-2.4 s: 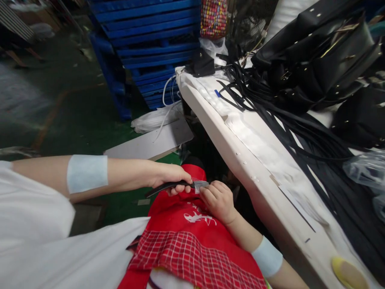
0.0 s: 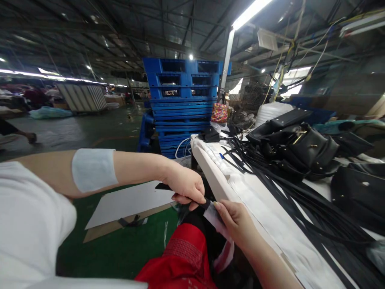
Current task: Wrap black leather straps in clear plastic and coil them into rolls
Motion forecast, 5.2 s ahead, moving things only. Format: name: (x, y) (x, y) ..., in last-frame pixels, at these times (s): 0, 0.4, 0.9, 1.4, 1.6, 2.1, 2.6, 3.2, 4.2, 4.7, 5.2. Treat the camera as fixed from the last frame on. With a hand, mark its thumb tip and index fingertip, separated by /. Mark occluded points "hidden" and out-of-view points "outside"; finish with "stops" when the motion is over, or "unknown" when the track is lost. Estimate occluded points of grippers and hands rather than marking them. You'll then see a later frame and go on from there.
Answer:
black leather strap: (208, 207) (216, 209) (240, 151) (246, 163) (245, 170) (244, 189) (256, 199) (250, 223) (232, 174) (257, 212) (243, 210)
clear plastic sleeve: (218, 222) (224, 244) (243, 150) (244, 162) (245, 170) (244, 189) (256, 199) (259, 261) (232, 174) (257, 212) (243, 210)
left hand: (204, 206)/(189, 211) (214, 217)/(202, 218) unknown
right hand: (215, 204)/(223, 221) (220, 191)/(215, 195) (238, 158)/(223, 163) (288, 134)/(235, 137) (244, 143)/(235, 157) (244, 166)/(234, 168) (274, 165)/(263, 173) (246, 229)/(244, 252) (225, 211)/(221, 214) (278, 203)/(276, 221) (229, 226)/(222, 221)

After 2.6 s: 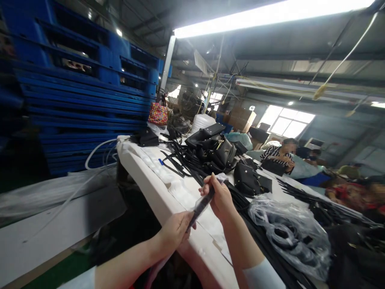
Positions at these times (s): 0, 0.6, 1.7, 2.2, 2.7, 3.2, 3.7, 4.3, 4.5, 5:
black leather strap: (200, 209) (197, 238) (177, 188) (200, 220) (190, 226) (192, 239) (174, 222) (172, 223) (190, 241) (178, 210)
clear plastic sleeve: (200, 209) (205, 273) (177, 188) (200, 220) (190, 226) (192, 239) (174, 222) (172, 223) (190, 241) (178, 210)
left hand: (194, 209)/(195, 227) (187, 202)/(191, 190) unknown
right hand: (213, 175)/(204, 183) (194, 245)/(192, 270) (171, 234)/(166, 240) (213, 204)/(213, 220) (175, 252)/(167, 247) (199, 226)/(199, 239) (177, 277)/(167, 288) (175, 280)/outside (198, 240)/(196, 248) (176, 258)/(170, 272)

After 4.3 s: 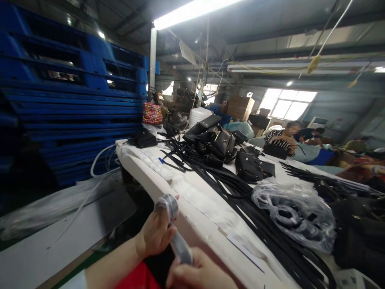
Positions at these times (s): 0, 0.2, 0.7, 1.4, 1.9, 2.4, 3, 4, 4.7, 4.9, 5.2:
black leather strap: (170, 215) (190, 229) (175, 202) (194, 242) outside outside outside outside stops
clear plastic sleeve: (170, 215) (190, 229) (175, 202) (189, 248) outside outside outside outside stops
brown and white paper strip: hidden hidden hidden hidden (238, 241) (238, 241) (238, 241) (242, 242) (235, 233) (221, 243) outside
left hand: (179, 228)/(183, 214) (185, 225)/(185, 249) (170, 185)/(184, 195) (195, 233)/(192, 260) (199, 260)/(198, 270) (199, 278)/(198, 285) (196, 277)/(195, 287) (198, 279)/outside (196, 279)/outside stops
right hand: (177, 265)/(170, 278) (198, 228)/(197, 235) (177, 246)/(174, 258) (220, 228)/(210, 228) (191, 282)/(196, 285) (253, 255)/(254, 254) (251, 259)/(252, 254) (254, 252)/(254, 254) (245, 242)/(242, 248) (230, 252)/(225, 268) outside

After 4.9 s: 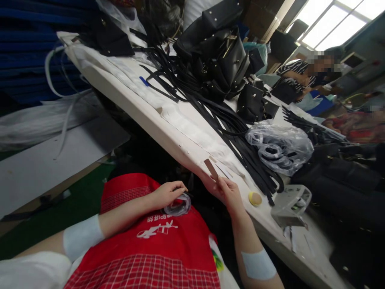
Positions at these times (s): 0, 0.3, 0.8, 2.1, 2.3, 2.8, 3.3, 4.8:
brown and white paper strip: (211, 169) (184, 201) (181, 199) (183, 203) (183, 202) (183, 204) (178, 187) (176, 184)
left hand: (186, 190)/(186, 194) (185, 188)/(185, 193) (184, 191)/(184, 195) (182, 187)/(183, 190) (181, 186)/(183, 190) (181, 186)/(183, 190) (186, 193)/(188, 200) (187, 204)/(190, 195)
right hand: (220, 176)/(212, 184) (195, 198)/(200, 203) (181, 202)/(186, 204) (190, 211)/(189, 208) (189, 210)/(189, 208) (189, 212)/(189, 209) (193, 198)/(188, 197) (180, 213)/(181, 211)

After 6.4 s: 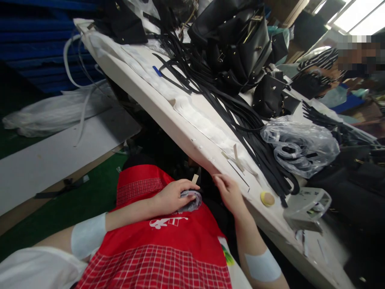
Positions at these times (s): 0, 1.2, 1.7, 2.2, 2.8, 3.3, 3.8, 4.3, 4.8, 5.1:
black leather strap: (190, 201) (186, 197) (191, 201) (193, 200) (197, 199) (204, 190) (211, 182) (211, 178) (207, 177) (206, 174)
clear plastic sleeve: (190, 201) (186, 197) (191, 201) (193, 200) (197, 199) (205, 191) (212, 183) (211, 179) (206, 179) (206, 176)
brown and white paper strip: (195, 179) (192, 176) (196, 182) (197, 193) (204, 192) (206, 187) (209, 182) (212, 180) (205, 178) (202, 174)
left hand: (194, 196)/(200, 190) (192, 186)/(195, 185) (196, 192)/(198, 190) (197, 195)/(199, 187) (208, 189)/(208, 190) unknown
right hand: (217, 178)/(214, 179) (196, 201)/(190, 198) (194, 188)/(198, 184) (197, 191)/(198, 192) (205, 198)/(199, 186) unknown

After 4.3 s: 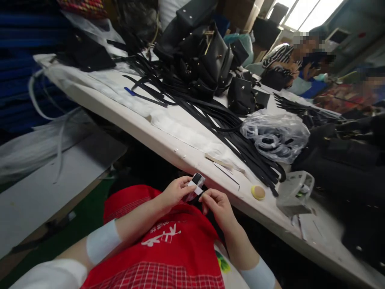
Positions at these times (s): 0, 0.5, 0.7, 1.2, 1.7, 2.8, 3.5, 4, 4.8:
black leather strap: (195, 186) (191, 187) (190, 184) (196, 181) (188, 178) (271, 131) hidden hidden hidden
clear plastic sleeve: (195, 188) (191, 188) (190, 185) (195, 178) (188, 178) (271, 131) hidden hidden hidden
brown and white paper strip: (196, 189) (189, 188) (185, 184) (190, 188) (181, 182) hidden hidden hidden hidden
left hand: (200, 187)/(199, 183) (193, 187)/(194, 187) (191, 182)/(193, 186) (194, 190)/(197, 178) (184, 181)/(189, 174) unknown
right hand: (203, 194)/(200, 202) (189, 191)/(195, 202) (190, 192)/(189, 197) (190, 187)/(190, 188) (188, 194)/(184, 188) (266, 129)/(265, 124) (208, 140)/(208, 138) (257, 191)/(259, 185) (239, 160)/(235, 161)

